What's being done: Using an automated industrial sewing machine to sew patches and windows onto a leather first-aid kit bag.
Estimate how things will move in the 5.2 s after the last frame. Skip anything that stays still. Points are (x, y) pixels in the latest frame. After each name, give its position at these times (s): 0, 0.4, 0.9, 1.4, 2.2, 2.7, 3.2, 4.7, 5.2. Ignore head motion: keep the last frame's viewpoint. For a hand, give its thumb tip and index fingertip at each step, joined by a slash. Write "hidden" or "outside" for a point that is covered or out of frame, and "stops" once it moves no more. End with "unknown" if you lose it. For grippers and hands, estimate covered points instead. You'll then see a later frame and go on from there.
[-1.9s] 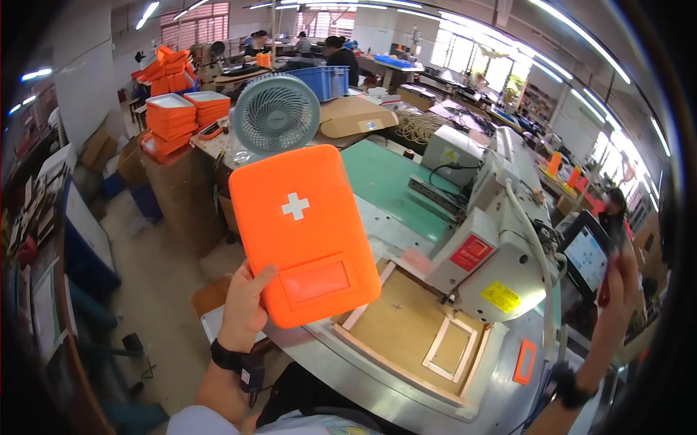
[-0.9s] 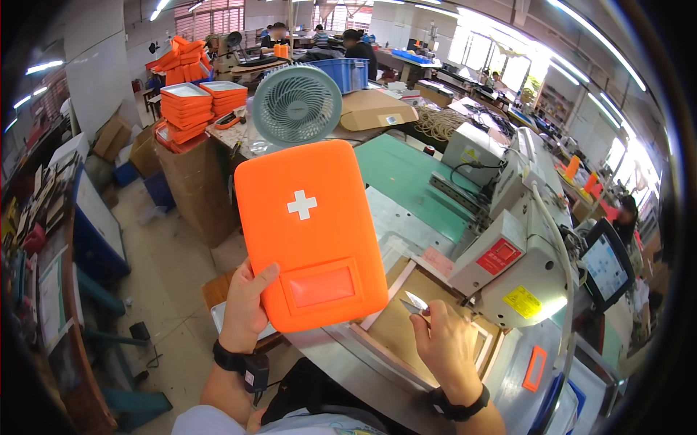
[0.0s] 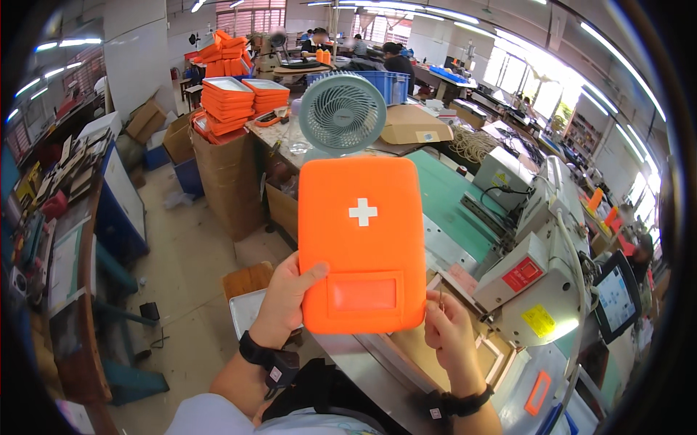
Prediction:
orange first-aid kit shell with white cross and silver lining: (362, 244) (374, 258) (378, 308) stops
thread snips with red handles: (431, 298) (438, 312) (405, 362) (406, 342) (401, 343) (399, 342) (395, 340) (388, 348) (387, 349)
left hand: (325, 263)/(327, 248) (334, 268)/(336, 255) (345, 276)/(354, 251) (364, 347)/(371, 328) (368, 338)/(367, 329) (367, 339)/(367, 331) (368, 339)/(367, 332) (363, 340)/(362, 341) (362, 341)/(362, 341)
right hand: (428, 304)/(423, 301) (424, 317)/(421, 318) (399, 374)/(412, 359) (409, 351)/(408, 335) (405, 352)/(403, 337) (407, 349)/(408, 337) (403, 342)/(407, 334) (395, 354)/(401, 345) (393, 355)/(399, 345)

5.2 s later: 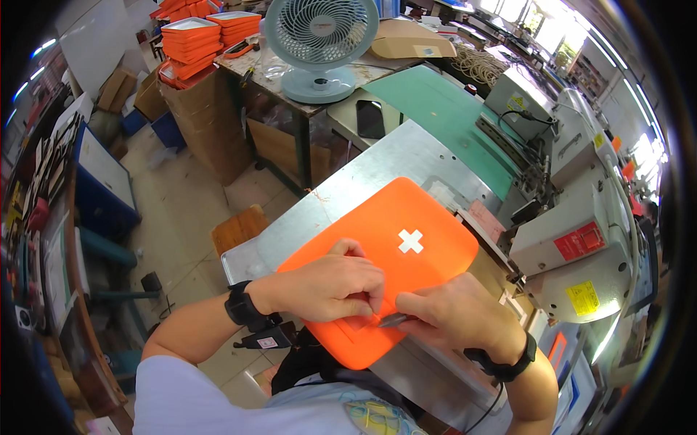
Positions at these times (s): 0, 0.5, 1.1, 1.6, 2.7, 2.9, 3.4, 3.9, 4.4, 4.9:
orange first-aid kit shell with white cross and silver lining: (380, 271) (381, 274) (380, 275) (368, 257) (373, 254) (374, 255) (375, 255) (377, 254) (377, 254) (383, 255)
thread snips with red handles: (399, 319) (398, 316) (393, 322) (460, 318) (425, 411) (426, 404) (450, 311) (422, 317) (419, 316) (439, 325)
left hand: (367, 311)/(367, 312) (365, 315)/(361, 317) (381, 306)/(397, 284) (392, 282)/(404, 264) (388, 294)/(410, 289) (383, 305)/(411, 301) (397, 306)/(397, 303) (391, 299)/(389, 295) (393, 299)/(390, 295) (345, 224)/(355, 210)
right hand: (406, 326)/(413, 313) (402, 323)/(410, 310) (398, 325)/(404, 317) (433, 317)/(439, 312) (395, 403)/(384, 396) (400, 406)/(400, 384) (441, 323)/(456, 304) (422, 329)/(435, 320) (418, 327)/(435, 319) (420, 329)/(425, 309)

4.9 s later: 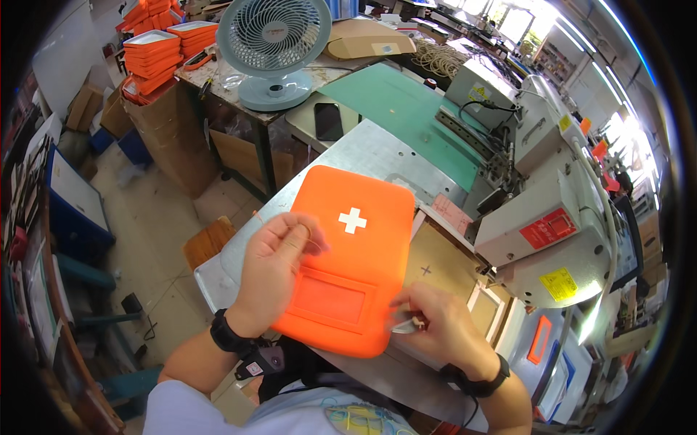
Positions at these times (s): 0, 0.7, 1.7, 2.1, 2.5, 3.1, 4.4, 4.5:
thread snips with red handles: (412, 324) hidden (405, 342) (405, 346) (396, 349) (410, 306) (384, 314) (383, 314)
left hand: (304, 232)/(313, 216) (292, 277)/(289, 233) (346, 320)/(350, 281) (347, 320)/(350, 283) (346, 321)/(350, 283) (351, 316)/(362, 288) (353, 312)/(360, 313) (352, 312)/(359, 314)
right hand: (392, 329)/(395, 309) (420, 365)/(410, 362) (403, 339)/(384, 321) (400, 345)/(377, 324) (402, 345)/(382, 329) (406, 319)/(416, 300) (398, 319)/(402, 306) (396, 319)/(400, 307)

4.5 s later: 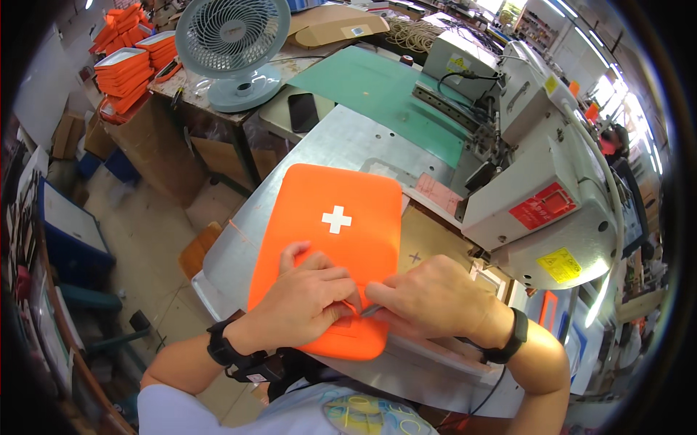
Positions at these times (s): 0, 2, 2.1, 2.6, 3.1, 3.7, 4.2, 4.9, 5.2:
thread snips with red handles: (374, 309) (391, 354) (396, 355) (397, 332) (372, 340) (428, 308) (417, 322) (382, 339) (372, 338)
left hand: (341, 310)/(348, 311) (353, 303)/(362, 284) (352, 305)/(362, 286) (347, 301)/(352, 298) (344, 297)/(348, 294) (350, 328)/(355, 324) (339, 327)/(340, 325) stops
right hand: (388, 313)/(391, 300) (394, 345)/(380, 331) (393, 344)/(386, 329) (387, 329)/(380, 316) (382, 332)/(374, 326) (419, 326)/(429, 299) (413, 338)/(421, 313) (384, 353)/(395, 336) (377, 354)/(385, 340)

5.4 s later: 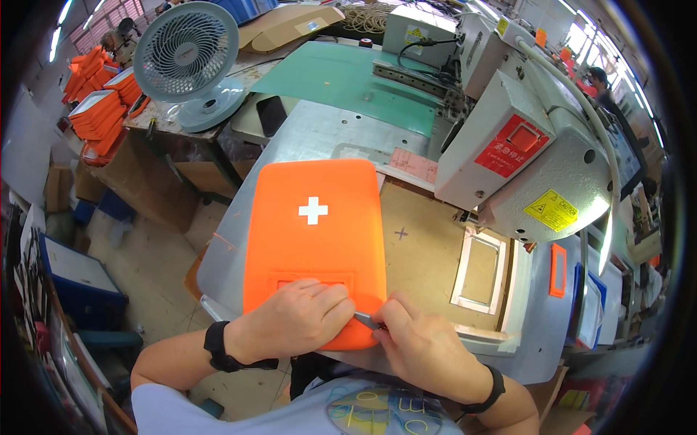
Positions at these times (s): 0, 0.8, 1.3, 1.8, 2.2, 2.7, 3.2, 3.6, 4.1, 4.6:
orange first-aid kit shell with white cross and silver lining: (315, 251) (326, 257) (325, 255) (325, 253) (325, 251) (328, 255) stops
thread snips with red handles: (371, 322) (408, 314) (402, 321) (384, 319) (382, 316) (443, 298) (398, 320) (393, 321) (388, 320) (449, 289)
left hand: (336, 319)/(336, 313) (205, 269)/(200, 251) (345, 322)/(347, 319) (344, 314)/(344, 311) (340, 309)/(343, 302) (306, 315)/(307, 272) (351, 320)/(359, 306) (348, 322)/(352, 314) (352, 316)/(351, 313) (307, 299)/(290, 256)
right hand: (377, 339)/(387, 325) (411, 329)/(418, 310) (404, 335)/(411, 318) (395, 337)/(400, 320) (394, 328)/(399, 318) (430, 325)/(435, 305) (402, 334)/(408, 316) (398, 335)/(405, 318) (397, 333)/(405, 322) (442, 308)/(446, 285)

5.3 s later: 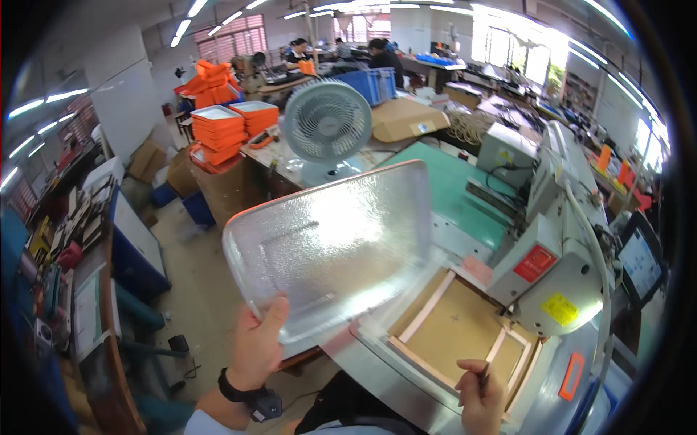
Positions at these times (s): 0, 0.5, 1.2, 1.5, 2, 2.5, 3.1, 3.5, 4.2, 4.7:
orange first-aid kit shell with white cross and silver lining: (330, 252) (394, 317) (401, 315) (400, 315) (402, 315) (211, 257) (265, 339) (305, 354) hidden hidden
thread snips with red handles: (484, 377) (376, 354) (388, 342) (395, 316) (380, 362) (457, 392) (492, 425) (547, 353) (535, 353) hidden
left hand: (287, 307)/(289, 289) (336, 348)/(342, 330) (342, 352)/(351, 343) (342, 353)/(351, 345) (344, 352)/(354, 345) (205, 296)/(200, 286) (248, 334)/(249, 331) (289, 300)/(297, 289) (437, 370)/(452, 368) (494, 396)/(503, 395)
right hand: (463, 377)/(459, 362) (379, 360)/(382, 312) (375, 347)/(377, 320) (379, 318)/(388, 299) (360, 369)/(369, 346) (446, 392)/(446, 374) (489, 430)/(493, 417) (524, 354)/(523, 351) (512, 352)/(511, 358) outside

